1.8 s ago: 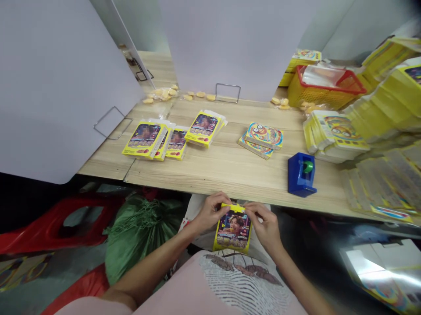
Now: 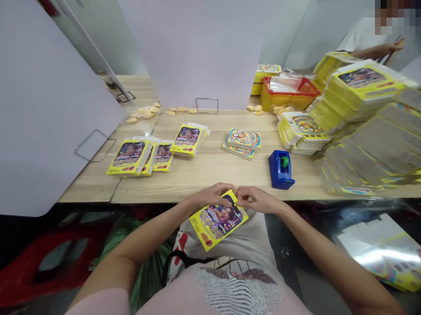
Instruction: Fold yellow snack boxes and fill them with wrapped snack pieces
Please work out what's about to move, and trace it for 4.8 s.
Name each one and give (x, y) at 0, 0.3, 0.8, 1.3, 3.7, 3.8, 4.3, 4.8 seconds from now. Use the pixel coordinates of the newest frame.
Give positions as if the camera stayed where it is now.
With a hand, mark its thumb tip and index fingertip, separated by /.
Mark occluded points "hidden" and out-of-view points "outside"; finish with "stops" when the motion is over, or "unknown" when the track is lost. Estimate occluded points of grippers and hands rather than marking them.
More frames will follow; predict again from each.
yellow snack box: (218, 220) (219, 224) (218, 197) (241, 134) (243, 131) stops
yellow snack box: (187, 137) (187, 137) (187, 137) hidden (225, 237) (219, 235) (229, 230) (226, 217)
left hand: (233, 208)/(237, 199) (230, 209)/(234, 200) (207, 172)/(206, 164) unknown
right hand: (236, 203)/(243, 207) (232, 205)/(235, 204) (231, 187)/(227, 189) (233, 139)/(232, 138) (232, 216)/(233, 211) (232, 210)/(233, 211) (240, 214)/(237, 214) unknown

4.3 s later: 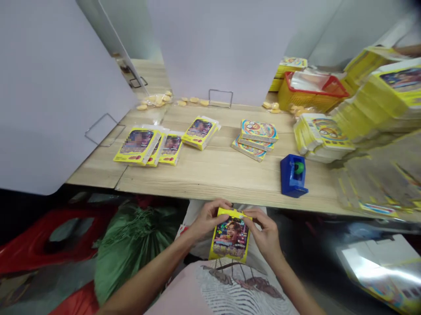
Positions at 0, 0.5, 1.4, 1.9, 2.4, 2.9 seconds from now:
yellow snack box: (231, 235) (228, 222) (226, 221) (226, 228) (234, 177) (250, 125)
left hand: (227, 217)/(227, 213) (232, 202)/(230, 195) (246, 206)/(246, 202) (242, 214)/(245, 208) (211, 152)/(209, 142) (200, 141)/(188, 122)

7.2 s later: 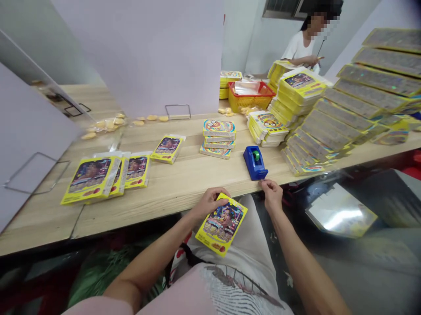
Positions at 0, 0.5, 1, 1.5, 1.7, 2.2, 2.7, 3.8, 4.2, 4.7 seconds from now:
yellow snack box: (222, 223) (214, 228) (210, 230) (209, 145) (219, 117) (221, 121) stops
yellow snack box: (167, 147) (167, 147) (167, 147) (161, 144) (167, 147) (183, 178) (207, 237) (211, 243) (209, 238) (210, 239)
left hand: (230, 202)/(230, 200) (231, 211)/(231, 208) (220, 213)/(222, 210) (177, 151)/(165, 139) (177, 153)/(163, 142) (194, 180)/(167, 164) (206, 220)/(203, 208) (205, 221)/(204, 212) (204, 215)/(206, 216) (206, 218)/(207, 222)
right hand: (263, 180)/(264, 184) (231, 212)/(236, 216) (226, 209)/(229, 216) (213, 155)/(214, 153) (221, 122)/(218, 119) (197, 174)/(206, 170) (212, 212)/(202, 207) (220, 219)/(219, 217) (217, 214)/(218, 214) (221, 217)/(220, 220)

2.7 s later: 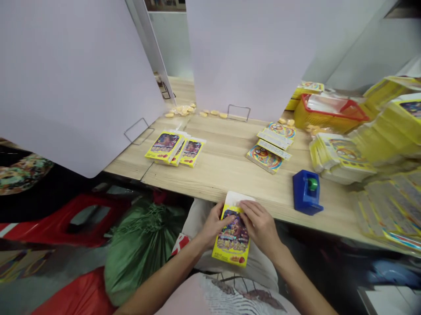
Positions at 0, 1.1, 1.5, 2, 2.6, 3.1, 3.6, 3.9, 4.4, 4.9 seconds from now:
yellow snack box: (234, 234) (235, 242) (235, 237) (235, 238) (240, 235) (240, 236) (249, 243) (251, 246) (248, 245) (248, 186)
left hand: (237, 218)/(236, 206) (234, 219)/(235, 211) (236, 213)/(236, 214) (236, 216)/(235, 221) (239, 215)/(239, 212) (241, 215)/(238, 211) (258, 223)/(256, 222) (261, 226)/(259, 226) (253, 226)/(253, 225) (197, 158)/(183, 143)
right hand: (244, 215)/(237, 205) (249, 226)/(248, 223) (247, 219)/(247, 220) (250, 225)/(248, 226) (315, 193)/(313, 198) (315, 208)/(310, 211) (270, 225)/(274, 231) (264, 227)/(267, 230) (260, 223)/(263, 227) (252, 191)/(251, 185)

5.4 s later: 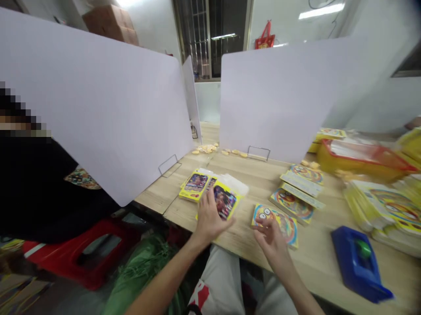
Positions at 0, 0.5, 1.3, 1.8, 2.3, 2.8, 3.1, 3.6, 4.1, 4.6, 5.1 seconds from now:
yellow snack box: (222, 202) (268, 313) (268, 314) (268, 314) (271, 314) outside (275, 313) (277, 307) (273, 299) (270, 310) (274, 306)
left hand: (233, 217)/(213, 186) (274, 291)/(273, 273) (265, 285)/(260, 274) (263, 279)/(261, 270) (267, 273)/(265, 274) (267, 283)/(264, 284) (269, 279)/(267, 268) (275, 277)/(270, 261) (282, 272)/(279, 262) (288, 296)/(289, 284) (283, 289)/(284, 277)
right hand: (255, 230)/(261, 228) (286, 294)/(276, 272) (284, 302)/(288, 280) (288, 297)/(286, 282) (287, 284)/(287, 290) (290, 299)/(288, 302) (362, 285)/(361, 279) (383, 270)/(381, 274) (376, 290)/(372, 298) (290, 292)/(300, 302) (296, 284)/(286, 291)

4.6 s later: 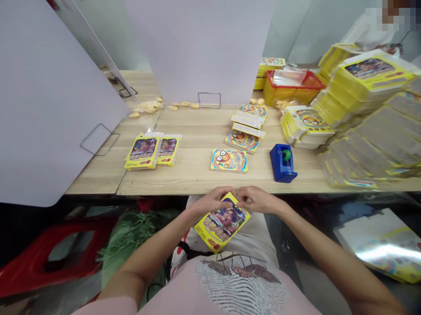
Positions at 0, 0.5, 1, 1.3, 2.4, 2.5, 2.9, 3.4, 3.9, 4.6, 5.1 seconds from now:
yellow snack box: (222, 222) (224, 219) (221, 153) (225, 157) stops
yellow snack box: (143, 151) (143, 151) (135, 153) (148, 156) (227, 225) (229, 227) (226, 228) (226, 227) (228, 225) stops
left hand: (235, 208)/(237, 200) (230, 206)/(232, 198) (162, 151)/(137, 139) (154, 155)/(134, 143) (224, 219)/(220, 198) (225, 215)/(223, 204) (220, 209)/(220, 202) (223, 201)/(223, 203) (224, 205)/(226, 205) (223, 204)/(223, 201) (224, 204)/(225, 199)
right hand: (238, 205)/(244, 207) (240, 198)/(236, 205) (229, 165)/(229, 156) (223, 170)/(222, 164) (239, 211)/(239, 196) (242, 213)/(240, 205) (238, 210)/(235, 207) (237, 201)/(238, 205) (238, 206)/(239, 206) (269, 185)/(267, 184) (290, 166)/(289, 169)

